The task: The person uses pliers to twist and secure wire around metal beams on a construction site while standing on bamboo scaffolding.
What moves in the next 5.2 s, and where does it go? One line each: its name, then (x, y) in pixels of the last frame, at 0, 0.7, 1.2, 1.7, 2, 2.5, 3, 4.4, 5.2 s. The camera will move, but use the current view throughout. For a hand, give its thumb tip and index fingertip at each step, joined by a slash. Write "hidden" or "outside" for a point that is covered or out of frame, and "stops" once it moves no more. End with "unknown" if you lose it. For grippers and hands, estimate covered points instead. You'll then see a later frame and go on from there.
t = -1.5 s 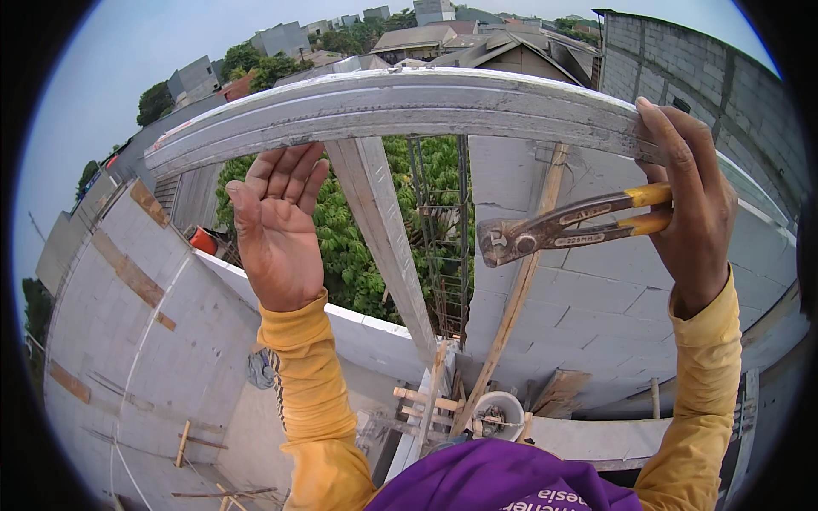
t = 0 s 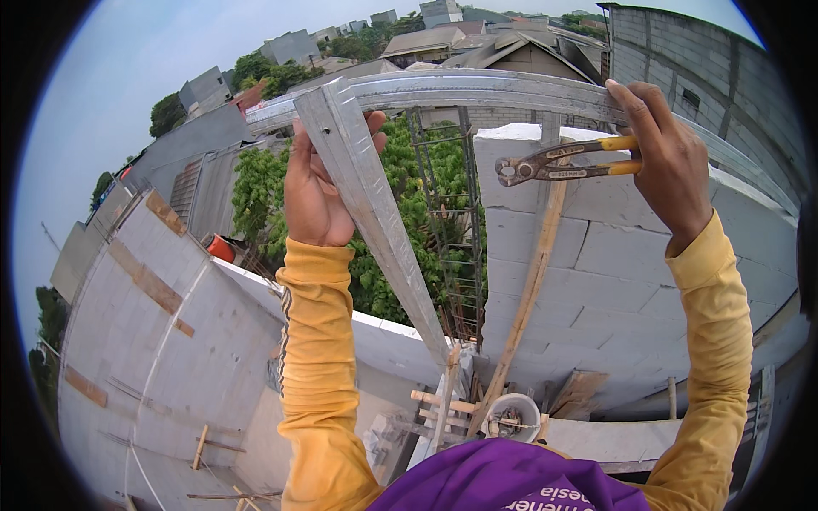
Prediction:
long silver metal beam: (524, 92) (466, 159) (479, 172) (539, 171) (603, 159) (618, 160) (588, 156) (569, 139) (543, 162)
yellow-handled pliers: (565, 161) (600, 256) (580, 247) (590, 248) (577, 242) (577, 258) (619, 310) (613, 362) (578, 441)
left hand: (291, 128)/(340, 105) (255, 236)/(298, 153) (333, 192)/(333, 150) (247, 238)/(282, 183) (262, 220)/(295, 177) (282, 196)/(315, 160) (279, 194)/(312, 157) (263, 179)/(306, 141) (285, 215)/(310, 171)
right hand: (634, 124)/(619, 87) (674, 191)/(666, 148) (647, 194)/(639, 158) (654, 199)/(649, 160) (628, 203)/(631, 160) (628, 220)/(630, 172) (652, 303)/(673, 271) (602, 387)/(601, 382) (565, 458)/(562, 462)

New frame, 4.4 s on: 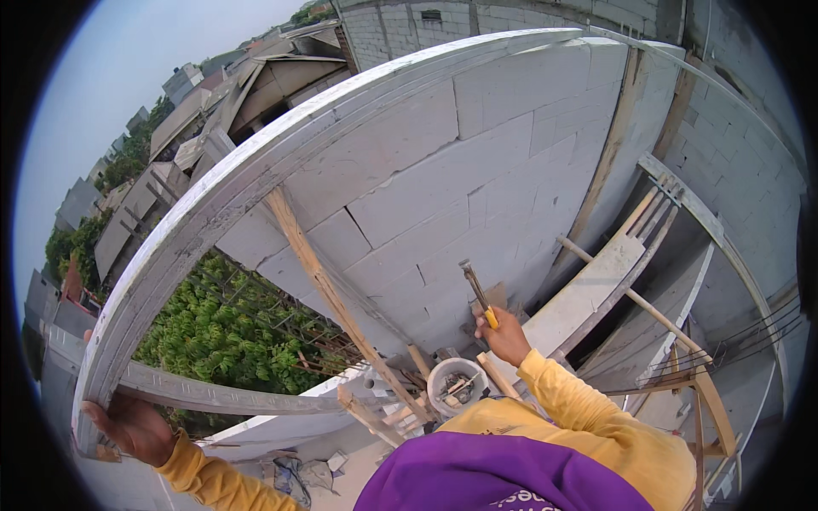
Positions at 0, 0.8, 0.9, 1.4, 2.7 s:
long silver metal beam: (266, 160) (256, 201) (281, 233) (320, 300) (404, 255)
yellow-handled pliers: (479, 294) (520, 362) (536, 365) (554, 357) (594, 256)
left hand: (89, 400)/(89, 346) (113, 420)/(108, 365) (151, 427)/(139, 373) (223, 435)/(215, 392) (223, 434)/(211, 394)
right hand: (487, 321)/(483, 317) (523, 383)/(524, 387) (533, 387)/(534, 392) (552, 379)/(556, 383) (583, 274)/(588, 282)

